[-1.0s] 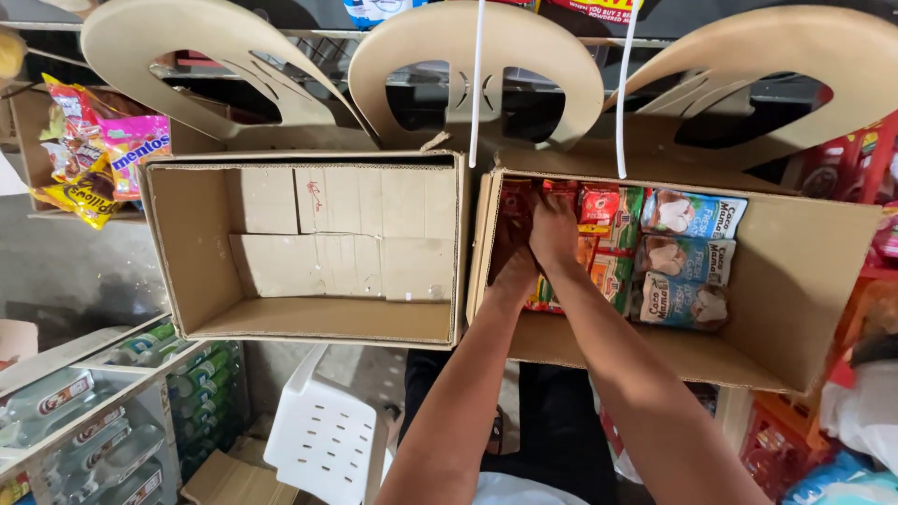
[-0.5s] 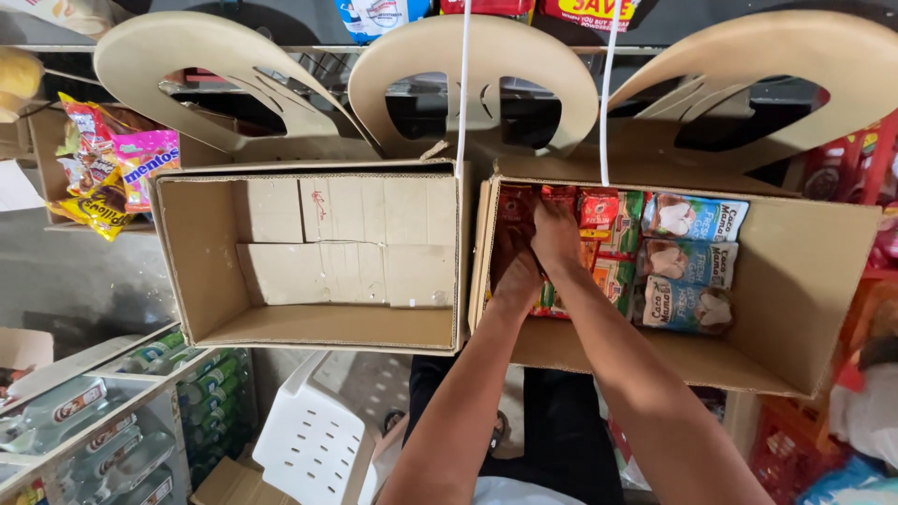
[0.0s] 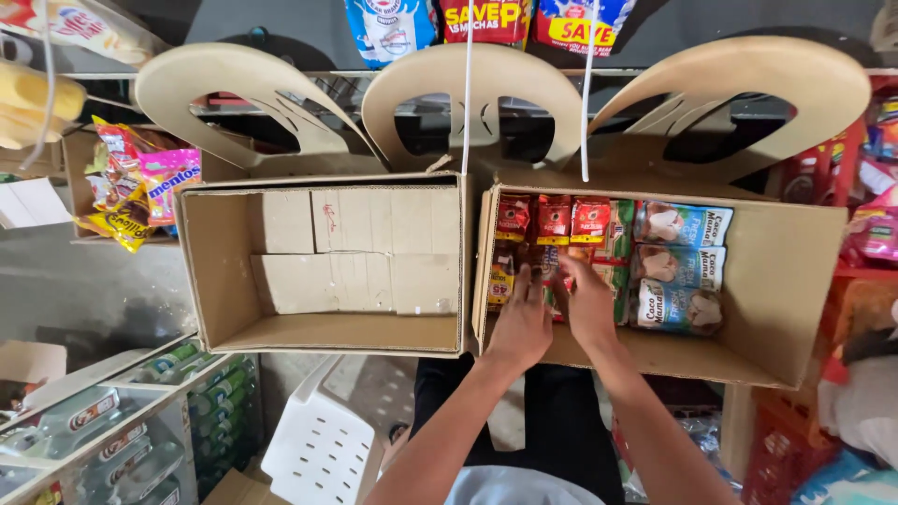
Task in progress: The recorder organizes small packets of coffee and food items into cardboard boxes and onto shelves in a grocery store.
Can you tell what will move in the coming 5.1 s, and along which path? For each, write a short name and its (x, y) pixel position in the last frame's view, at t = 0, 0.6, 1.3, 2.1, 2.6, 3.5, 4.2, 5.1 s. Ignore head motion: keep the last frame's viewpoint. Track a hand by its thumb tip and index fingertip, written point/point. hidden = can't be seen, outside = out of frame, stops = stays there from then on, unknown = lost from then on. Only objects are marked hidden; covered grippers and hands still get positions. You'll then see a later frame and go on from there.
red Nescafe coffee packet with yellow top: hidden hidden hidden hidden hidden outside (588, 469) (534, 262)
left hand: (540, 310)/(531, 274) (539, 378)/(544, 335) outside unknown
right hand: (557, 279)/(561, 255) (558, 346)/(559, 321) outside unknown

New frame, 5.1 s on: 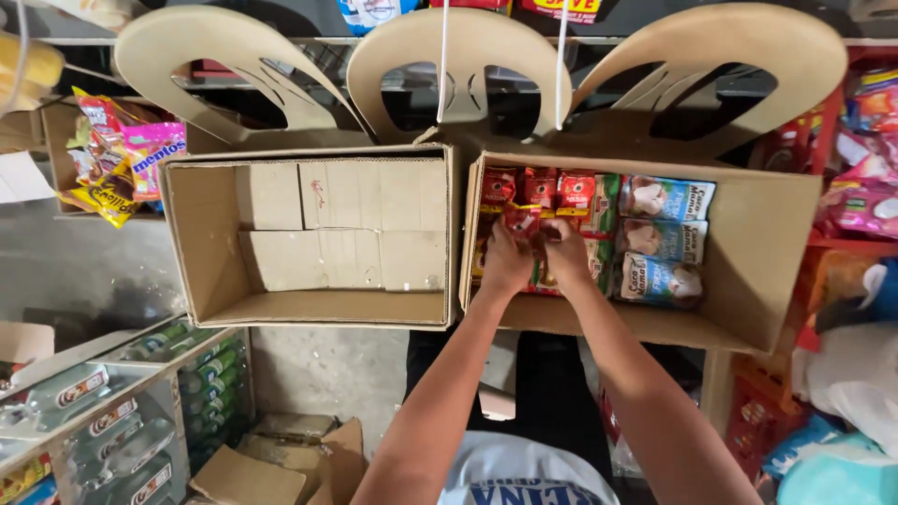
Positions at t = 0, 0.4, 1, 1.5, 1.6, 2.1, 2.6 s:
red Nescafe coffee packet with yellow top: (522, 223) (512, 205) (512, 219) (500, 203) (501, 198) (498, 183) hidden
left hand: (531, 239)/(499, 214) (527, 229)/(496, 201) (514, 244)/(513, 237) (509, 240)/(512, 235) (515, 242)/(506, 227) (503, 196)/(485, 166) (507, 160)/(499, 124)
right hand: (540, 237)/(542, 223) (525, 211)/(531, 203) (527, 209)/(534, 201) (516, 213)/(522, 205) (517, 211)/(523, 202) (512, 208)/(532, 186) (515, 202)/(529, 175)

